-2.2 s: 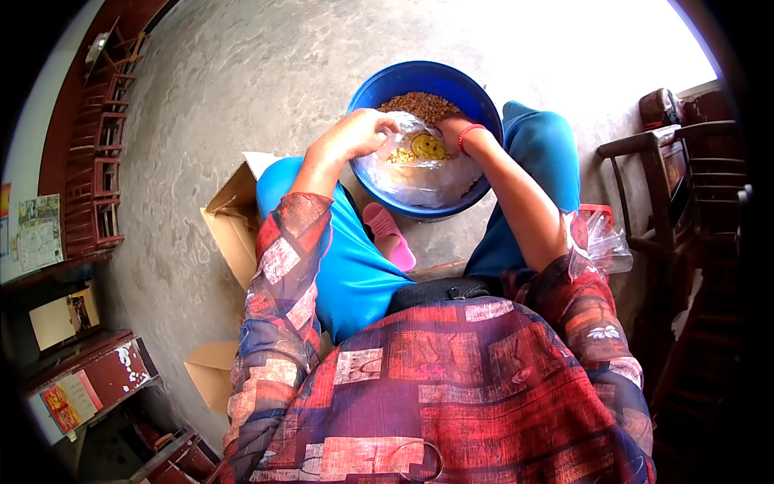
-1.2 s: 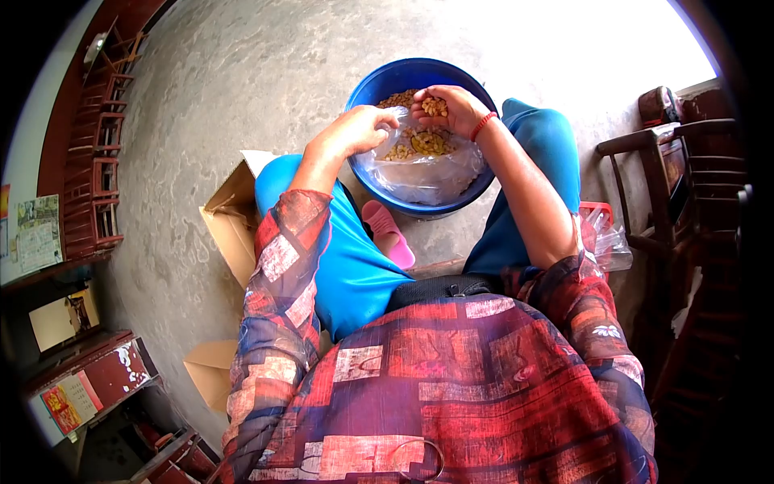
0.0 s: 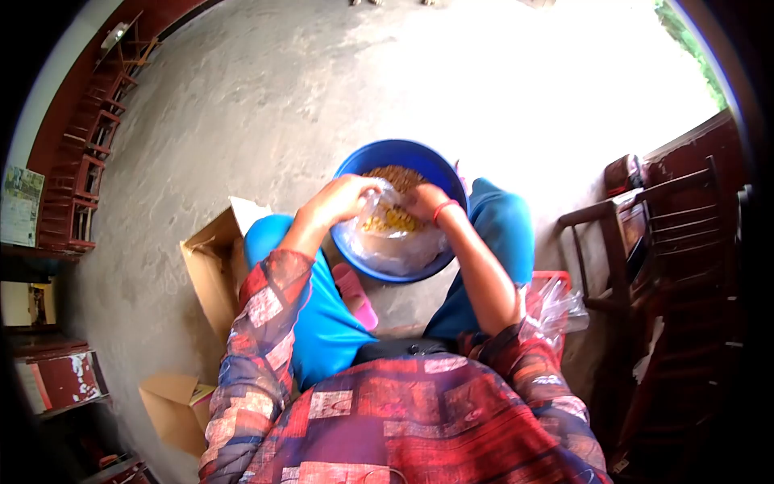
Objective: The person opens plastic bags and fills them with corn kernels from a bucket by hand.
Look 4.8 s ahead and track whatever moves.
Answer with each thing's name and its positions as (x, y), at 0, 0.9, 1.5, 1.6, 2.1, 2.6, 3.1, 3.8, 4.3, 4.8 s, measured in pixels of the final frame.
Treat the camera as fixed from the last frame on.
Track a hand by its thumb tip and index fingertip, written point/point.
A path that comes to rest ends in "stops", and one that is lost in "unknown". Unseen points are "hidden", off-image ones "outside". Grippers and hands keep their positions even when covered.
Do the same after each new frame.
left hand: (366, 198)/(383, 188) (362, 201)/(362, 194) (379, 208)/(381, 198) (375, 209)/(375, 200) (377, 200)/(381, 195) (377, 183)/(377, 185) (390, 197)/(396, 190) (381, 182)/(376, 157) (385, 186)/(386, 188) (360, 170)/(367, 177)
right hand: (404, 208)/(407, 204) (410, 198)/(415, 199) (417, 228)/(414, 220) (414, 224)/(416, 218) (418, 175)/(415, 175) (406, 185)/(397, 173) (417, 177)/(416, 176) (400, 177)/(405, 193) (393, 168)/(395, 175) (388, 228)/(389, 230)

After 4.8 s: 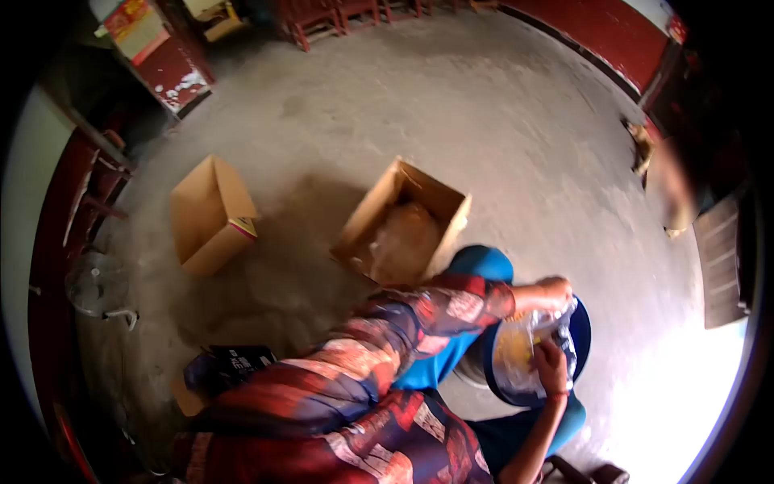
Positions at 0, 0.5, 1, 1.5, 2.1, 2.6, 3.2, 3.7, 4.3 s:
left hand: (566, 300)/(561, 308) (568, 297)/(566, 307) (553, 334)/(550, 325) (574, 325)/(567, 332) (574, 320)/(562, 328) (577, 319)/(563, 328) (578, 315)/(567, 320) (575, 315)/(561, 323) (568, 320)/(554, 325)
right hand: (538, 347)/(535, 348) (500, 368)/(498, 358) (571, 336)/(575, 332) (562, 348)/(561, 345) (566, 340)/(560, 339) (563, 341)/(562, 336) (532, 351)/(532, 346) (579, 339)/(573, 341) (556, 340)/(547, 343)

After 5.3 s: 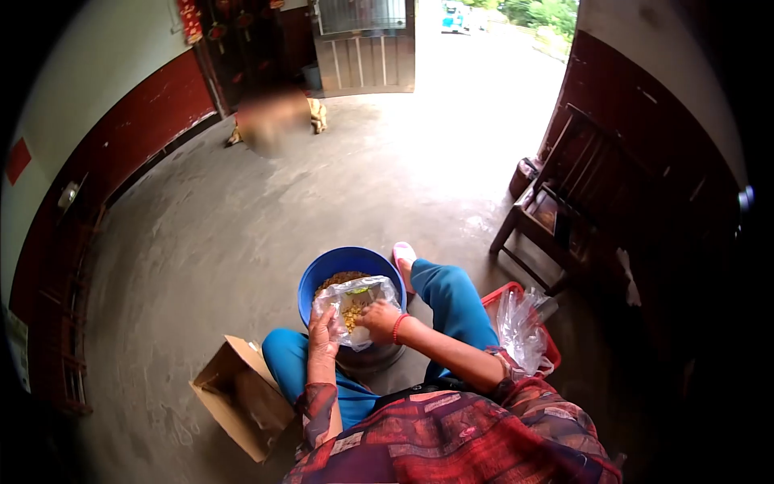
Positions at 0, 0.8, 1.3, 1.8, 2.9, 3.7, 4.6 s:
clear plastic bag with yellow smiley: (356, 305) (353, 309) (355, 309) (356, 306) (359, 324) (361, 316) (353, 306)
handful of yellow corn kernels: hidden hidden hidden hidden hidden (337, 302) (361, 282)
left hand: (332, 305)/(328, 299) (325, 315)/(315, 297) (315, 303)/(330, 300) (317, 303)/(338, 306) (325, 305)/(341, 310) (361, 311)/(366, 317) (323, 300)/(337, 296)
right hand: (371, 334)/(360, 325) (370, 345)/(370, 340) (364, 344)/(370, 338) (372, 288)/(368, 271) (360, 308)/(362, 308) (341, 310)/(334, 306) (355, 264)/(352, 273)

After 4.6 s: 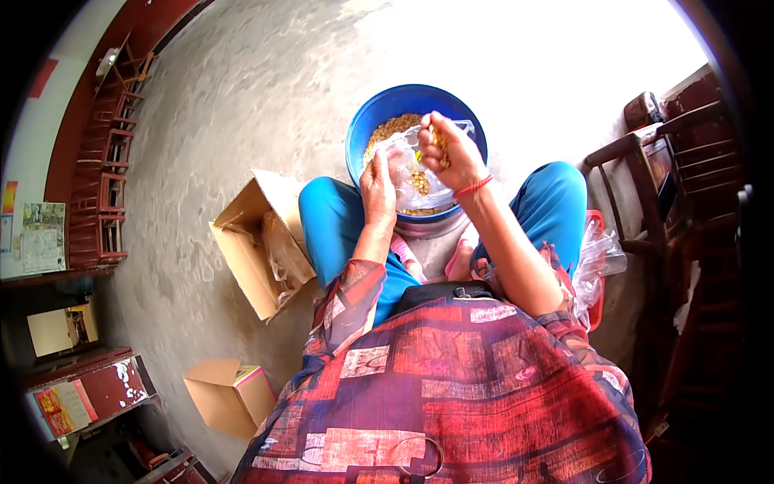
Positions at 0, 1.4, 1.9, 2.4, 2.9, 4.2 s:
clear plastic bag with yellow smiley: (416, 169) (425, 178) (435, 177) (435, 166) (427, 179) (433, 172)
handful of yellow corn kernels: (438, 143) hidden hidden (389, 149) (401, 139) (427, 166)
left hand: (377, 151)/(398, 151) (379, 156)/(383, 171) (402, 163)/(394, 178) (402, 166)/(397, 175) (399, 163)/(396, 169) (396, 165)/(389, 162)
right hand: (435, 115)/(428, 126) (431, 141)/(433, 152) (417, 110)/(414, 110) (386, 158)/(383, 144) (389, 121)/(386, 129) (421, 153)/(414, 158)

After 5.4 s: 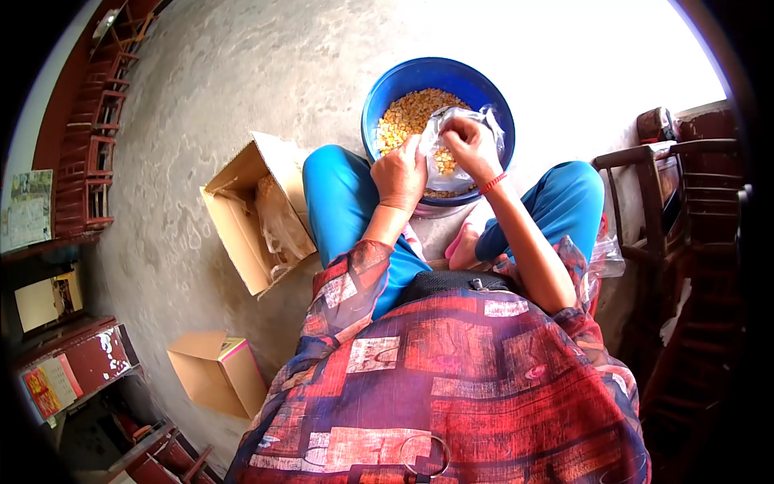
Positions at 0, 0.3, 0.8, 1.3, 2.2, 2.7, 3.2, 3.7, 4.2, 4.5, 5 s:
handful of yellow corn kernels: hidden hidden (398, 123) (393, 124) (454, 144) (436, 133) (421, 124) (408, 117) (393, 142) (403, 121) (471, 125)
left hand: (418, 148)/(419, 141) (422, 155)/(421, 143) (423, 154)/(422, 144) (423, 154)/(426, 145) (416, 146)/(413, 134) (419, 146)/(417, 137) (422, 149)/(421, 139) (420, 148)/(420, 139) (420, 152)/(419, 144) (421, 153)/(420, 143) (414, 143)/(413, 124)
right hand: (445, 134)/(439, 134) (405, 109)/(401, 109) (392, 127)/(396, 118) (383, 108)/(383, 119) (457, 129)/(446, 132) (460, 134)/(453, 133) (423, 82)/(416, 87) (400, 123)/(400, 111) (385, 149)/(377, 139) (390, 100)/(388, 112) (470, 105)/(459, 111)

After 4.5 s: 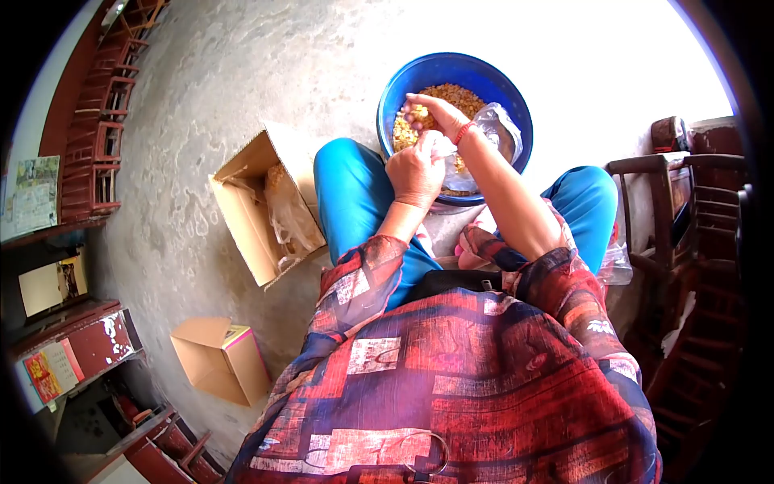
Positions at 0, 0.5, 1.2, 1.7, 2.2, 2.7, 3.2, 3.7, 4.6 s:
handful of yellow corn kernels: (420, 116) (490, 125) (470, 145) (448, 136) (429, 130) (414, 124) (408, 126) (481, 111) (469, 145)
left hand: (437, 150)/(437, 139) (431, 140)/(430, 120) (437, 147)/(434, 135) (439, 151)/(434, 139) (442, 146)/(435, 144) (441, 142)/(435, 143) (440, 146)/(436, 144) (431, 147)/(429, 131) (433, 149)/(432, 136)
right hand: (407, 94)/(405, 107) (490, 104)/(478, 110) (474, 126)/(463, 132) (460, 135)/(454, 141) (447, 81)/(443, 97) (403, 132)/(405, 117) (397, 107)/(393, 125) (480, 86)/(470, 97) (470, 127)/(462, 134)

